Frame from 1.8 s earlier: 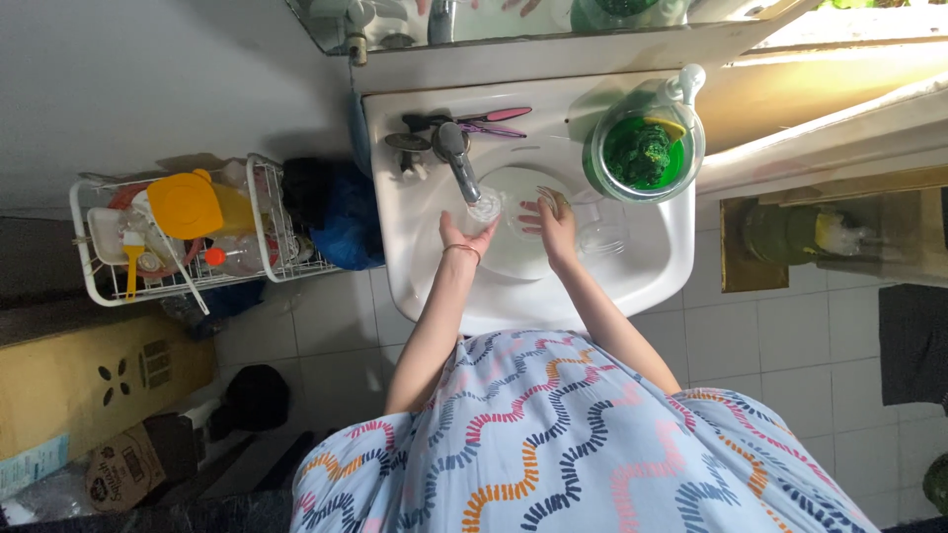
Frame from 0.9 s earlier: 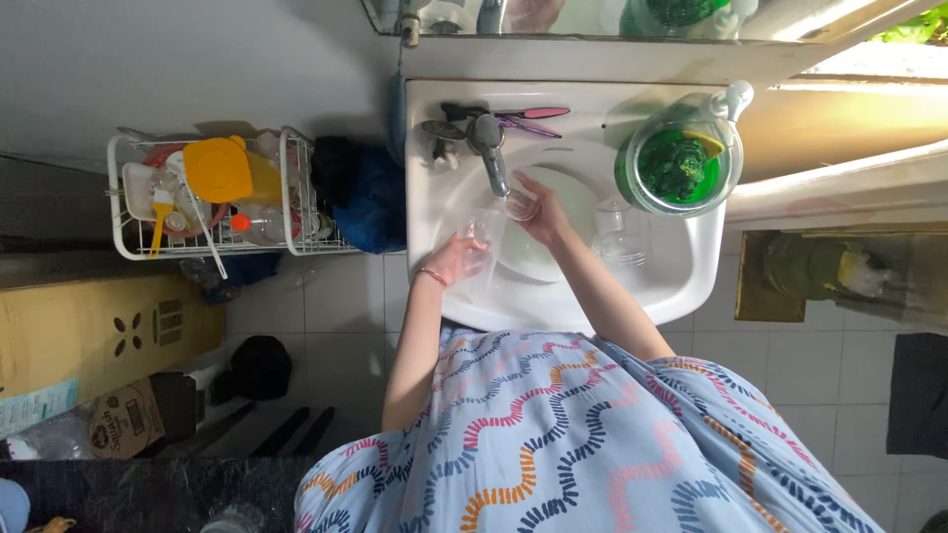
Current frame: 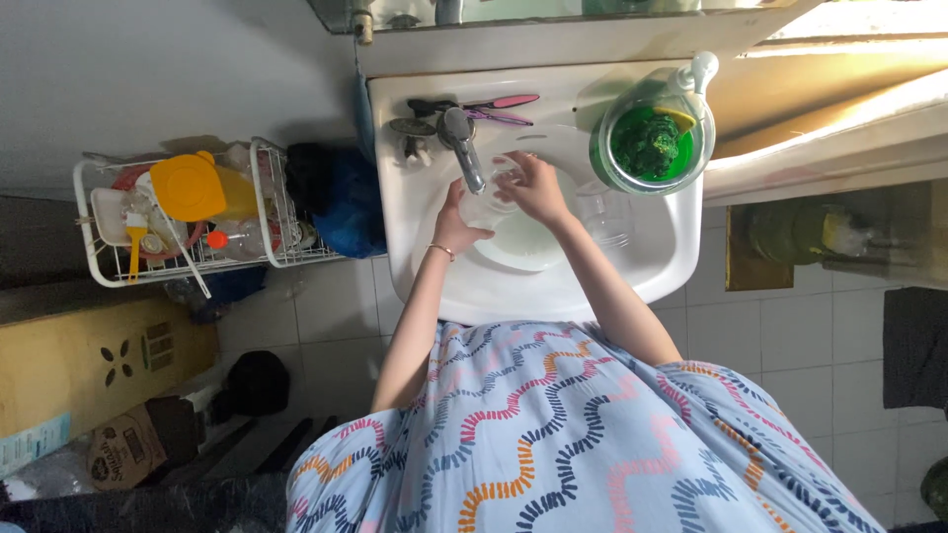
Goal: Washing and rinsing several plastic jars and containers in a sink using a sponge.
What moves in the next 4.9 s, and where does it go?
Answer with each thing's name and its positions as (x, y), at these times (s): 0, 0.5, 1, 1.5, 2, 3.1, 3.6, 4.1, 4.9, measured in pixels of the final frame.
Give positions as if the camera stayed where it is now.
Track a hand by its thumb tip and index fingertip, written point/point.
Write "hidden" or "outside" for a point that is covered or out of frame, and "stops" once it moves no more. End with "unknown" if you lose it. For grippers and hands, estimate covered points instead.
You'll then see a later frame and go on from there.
tall clear plastic container: (480, 210) (498, 197) (501, 230) (500, 215) (485, 214) (495, 220) (494, 203) (482, 219) (491, 201)
round clear plastic lid: (504, 181) (557, 171) (545, 184) (545, 188) (540, 197) (546, 201) (551, 204) (552, 200) (547, 209)
left hand: (494, 235)/(460, 179) (508, 232)/(508, 181) (489, 210)/(493, 200) (474, 200)/(486, 194) (501, 243)/(467, 192) (467, 190)/(477, 188) (461, 177)/(493, 180) (471, 201)/(452, 205) (507, 208)/(470, 170)
right hand: (498, 180)/(495, 156) (559, 171)/(560, 148) (548, 183)/(546, 162) (546, 188)/(543, 168) (539, 197)/(535, 178) (547, 199)/(543, 181) (551, 201)/(548, 183) (554, 201)/(551, 185) (553, 209)/(548, 192)

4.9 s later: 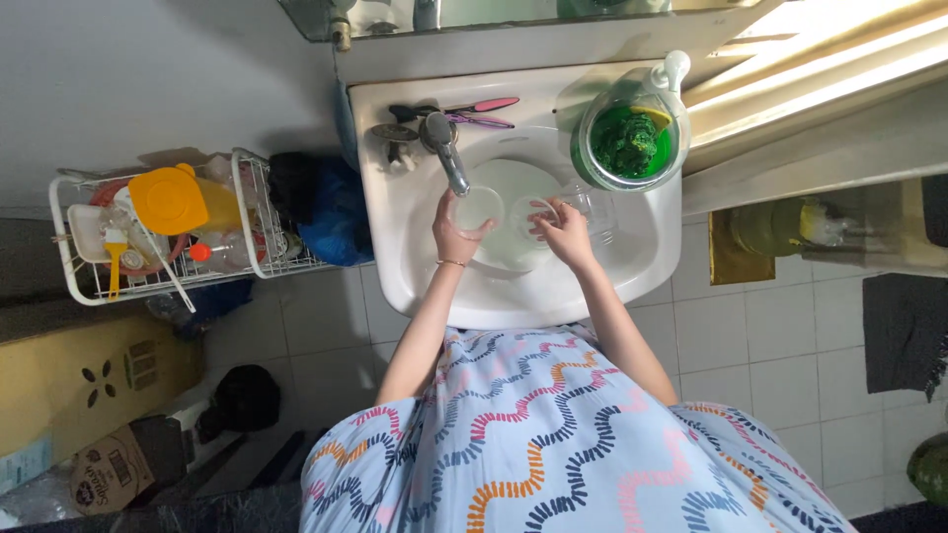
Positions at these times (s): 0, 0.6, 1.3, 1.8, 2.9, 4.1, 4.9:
tall clear plastic container: (477, 212) (488, 229) (491, 230) (489, 229) (490, 218) (272, 425) (310, 519)
round clear plastic lid: (533, 219) (537, 218) (536, 204) (532, 207) (495, 212) (265, 427) (306, 521)
left hand: (493, 218)/(455, 182) (471, 207)/(473, 209) (469, 199)/(487, 206) (457, 197)/(491, 222) (515, 239)/(475, 189) (359, 375)/(292, 352) (349, 498)/(330, 493)
right hand: (539, 218)/(534, 202) (538, 215)/(535, 200) (541, 199)/(545, 182) (535, 203)/(539, 189) (507, 202)/(513, 173) (350, 339)/(334, 322) (353, 472)/(349, 464)

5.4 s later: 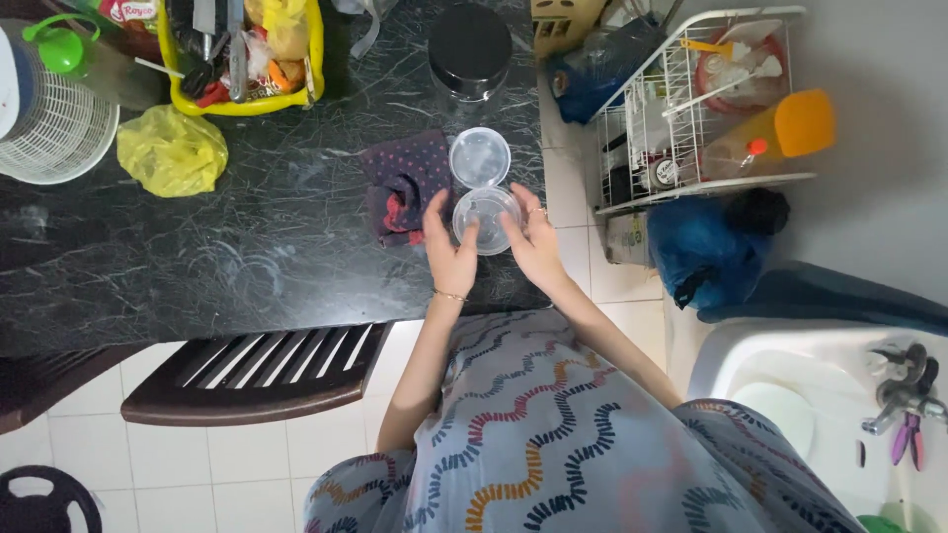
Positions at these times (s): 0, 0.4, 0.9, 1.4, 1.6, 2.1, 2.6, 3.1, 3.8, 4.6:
tall clear plastic container: (486, 222) (543, 200) (543, 200) hidden hidden hidden hidden hidden hidden hidden
round clear plastic lid: (486, 221) (544, 200) (544, 200) hidden hidden hidden hidden hidden hidden hidden
small clear plastic cup: hidden hidden hidden hidden hidden hidden (805, 206) (844, 229) (845, 223) (826, 195)
left hand: (473, 222)/(449, 195) (563, 197)/(546, 152) (887, 200)/outside (902, 266)/outside (775, 234)/(806, 212) (740, 236)/(786, 198) (802, 181)/(797, 172) (829, 208)/(823, 195) (843, 196)/(874, 185) (836, 196)/(845, 171)
right hand: (504, 216)/(511, 189) (570, 210)/(590, 159) (871, 203)/outside (893, 267)/outside (783, 250)/(826, 244) (807, 221)/(898, 217) (833, 231)/(850, 213) (907, 264)/(883, 214) (876, 238)/(883, 226) (833, 217)/(851, 197)

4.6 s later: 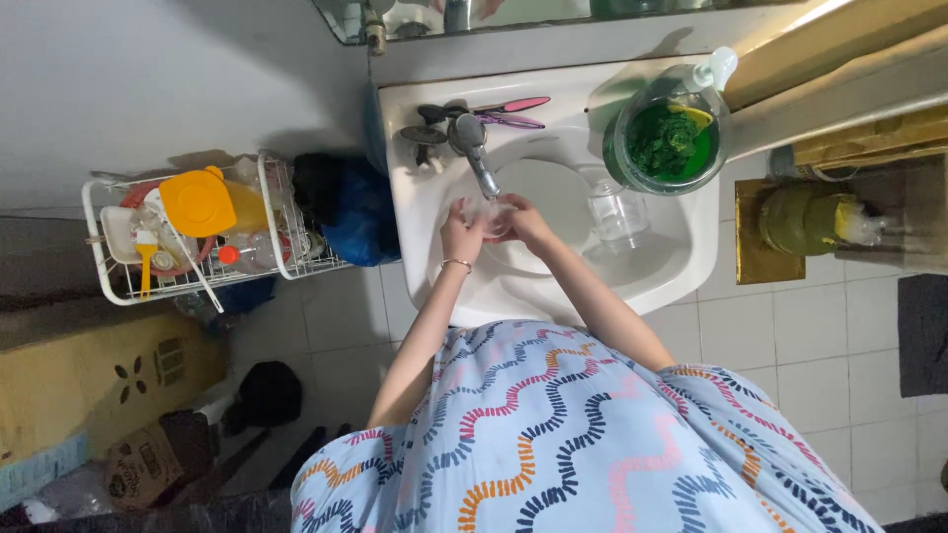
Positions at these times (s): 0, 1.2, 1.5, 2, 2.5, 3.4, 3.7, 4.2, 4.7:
left hand: (484, 212)/(470, 201) (476, 205)/(465, 186) (478, 209)/(468, 178) (452, 193)/(475, 190) (471, 205)/(480, 181) (446, 198)/(465, 192) (445, 198)/(466, 192) (454, 199)/(474, 195) (451, 197)/(488, 206)
right hand: (500, 216)/(493, 199) (518, 208)/(512, 171) (514, 187)/(503, 183) (493, 241)/(484, 228) (504, 211)/(497, 194) (512, 220)/(503, 211) (503, 226)/(492, 217) (514, 207)/(505, 194) (510, 219)/(495, 198)

